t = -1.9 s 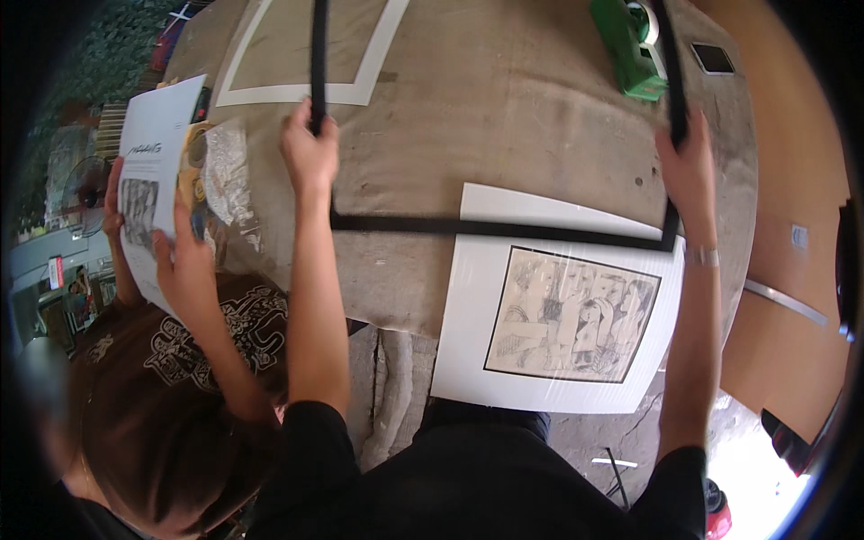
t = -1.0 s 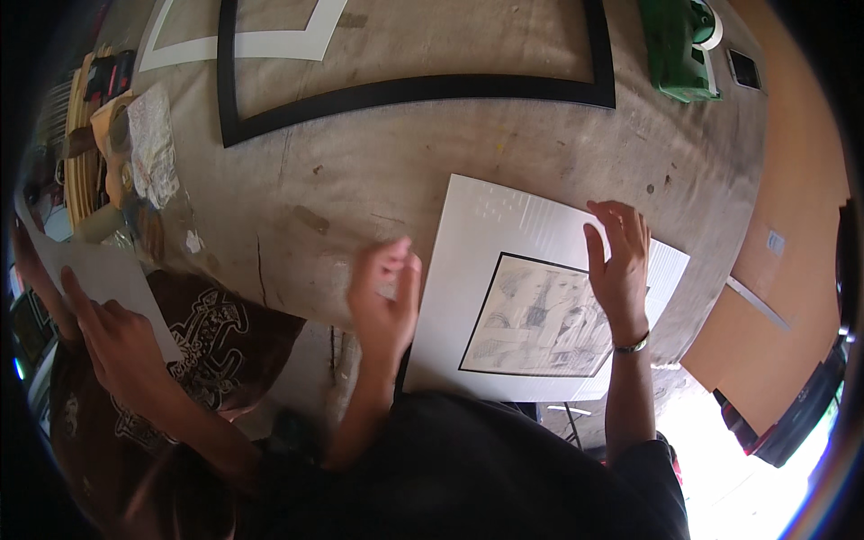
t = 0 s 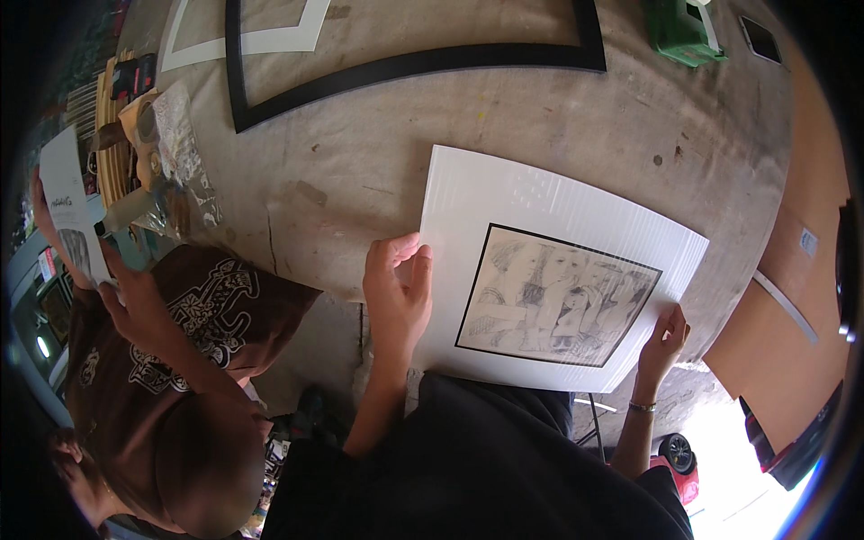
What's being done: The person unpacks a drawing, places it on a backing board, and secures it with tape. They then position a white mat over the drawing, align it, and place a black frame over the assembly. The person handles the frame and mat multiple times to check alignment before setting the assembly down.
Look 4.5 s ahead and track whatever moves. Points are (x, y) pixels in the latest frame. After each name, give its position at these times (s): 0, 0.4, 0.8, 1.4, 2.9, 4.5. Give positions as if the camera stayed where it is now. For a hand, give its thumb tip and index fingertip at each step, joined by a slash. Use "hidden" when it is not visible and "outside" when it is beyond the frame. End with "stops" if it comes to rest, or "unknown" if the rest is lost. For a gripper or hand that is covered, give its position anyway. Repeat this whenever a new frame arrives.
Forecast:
white-matted drawing on backing board: (556, 297) (558, 296) (554, 293) (525, 290) (557, 298) (548, 262)
left hand: (427, 249)/(416, 240) (431, 252)/(418, 241) (425, 249)/(415, 245) (430, 262)/(419, 257) (425, 245)/(414, 241) (424, 350)/(402, 328)
right hand: (665, 314)/(676, 305) (666, 315)/(676, 306) (698, 249)/(701, 224) (439, 83)/(462, 198) (718, 122)/(706, 135) (597, 371)/(618, 360)

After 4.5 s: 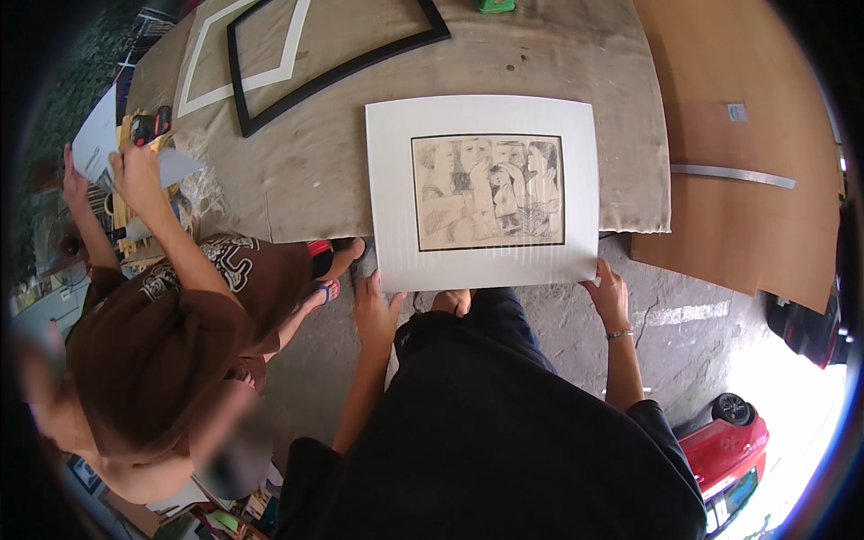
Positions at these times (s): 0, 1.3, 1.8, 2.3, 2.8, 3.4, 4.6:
black picture frame: (331, 34) (331, 34) (315, 20) outside (502, 157) (496, 191) (501, 186)
white-matted drawing on backing board: (487, 192) (494, 191) (494, 191) (494, 191) (494, 191) (494, 191) (505, 189)
left hand: (404, 295)/(379, 271) (359, 223)/(321, 212) (344, 209)/(339, 208) (258, 167)/(285, 156) (385, 214)/(358, 201) (388, 235)/(366, 223) (405, 242)/(395, 248)
right hand: (583, 282)/(597, 263) (464, 38)/(478, 28) outside outside/(624, 8) (632, 250)/(637, 249) (603, 254)/(612, 260) (612, 240)/(599, 243)

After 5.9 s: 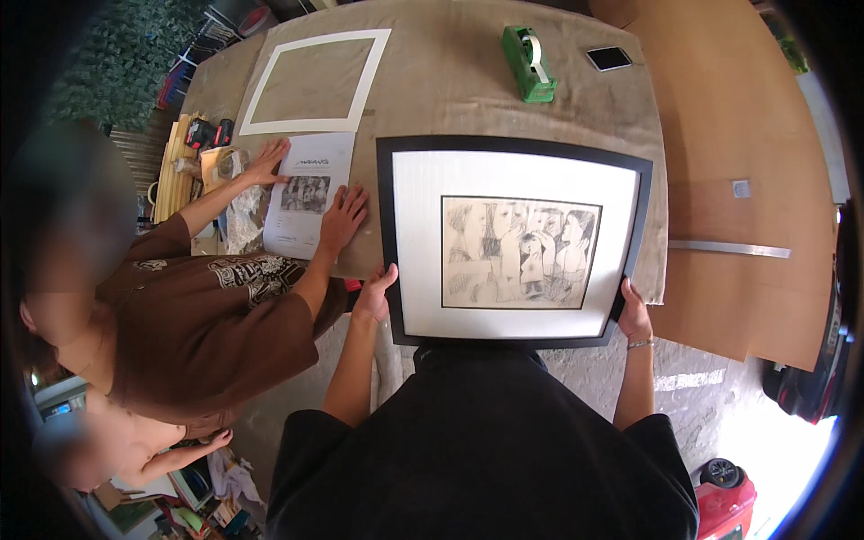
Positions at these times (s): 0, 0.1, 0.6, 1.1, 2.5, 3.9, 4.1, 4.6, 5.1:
black picture frame: (514, 243) (516, 235) (523, 220) (513, 247) (529, 257) (489, 198) stops
white-matted drawing on backing board: (518, 252) (522, 241) (526, 220) (517, 242) (528, 255) (492, 199) stops
left hand: (392, 267)/(401, 254) (390, 257)/(399, 242) (360, 211)/(376, 197) (315, 271)/(344, 253) (381, 228)/(382, 201) (465, 248)/(475, 187) (464, 247)/(473, 187) (472, 235)/(479, 184) (581, 405)/(597, 387)
right hand: (626, 278)/(611, 275) (639, 267)/(623, 261) (679, 253)/(656, 238) (675, 245)/(652, 223) (669, 231)/(654, 206) (487, 240)/(500, 193) (483, 236)/(497, 190) (606, 330)/(606, 332) unknown

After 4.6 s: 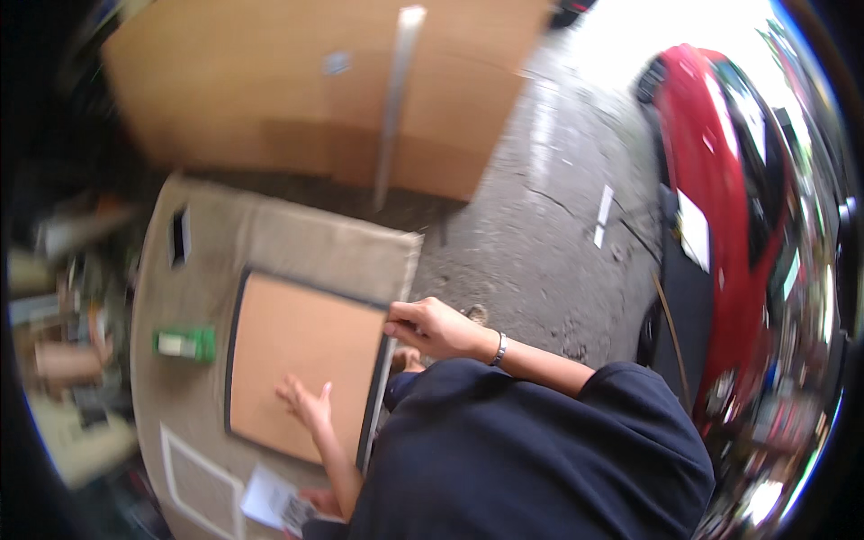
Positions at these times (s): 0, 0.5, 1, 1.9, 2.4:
left hand: (329, 389)/(284, 375) (502, 308)/(488, 286) (519, 272)/(506, 265) (592, 234)/(586, 235) (601, 276)/(597, 275)
right hand: (391, 333)/(396, 328) (800, 310)/(788, 312) (793, 286)/(785, 291) (646, 332)/(644, 332) (577, 366)/(581, 369)

